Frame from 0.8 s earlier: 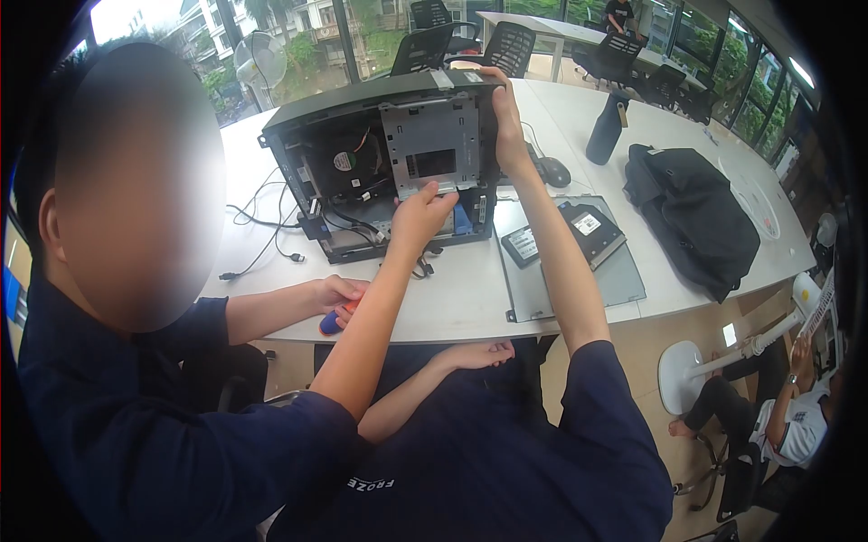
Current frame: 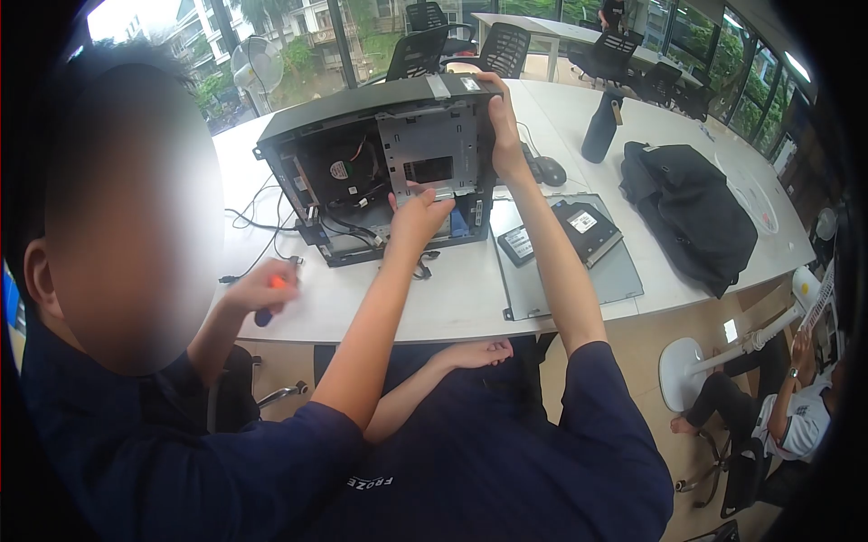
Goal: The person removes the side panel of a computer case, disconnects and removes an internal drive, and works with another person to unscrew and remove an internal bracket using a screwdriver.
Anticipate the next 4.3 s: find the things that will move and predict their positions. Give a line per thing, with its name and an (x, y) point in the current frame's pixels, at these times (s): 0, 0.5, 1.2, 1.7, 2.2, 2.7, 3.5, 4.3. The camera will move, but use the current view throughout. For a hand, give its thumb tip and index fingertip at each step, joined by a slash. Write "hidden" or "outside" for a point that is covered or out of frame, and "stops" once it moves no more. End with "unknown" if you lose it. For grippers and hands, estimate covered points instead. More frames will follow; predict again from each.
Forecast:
left hand: (465, 255)/(467, 253) (467, 259)/(469, 260) (508, 352)/(507, 356) unknown

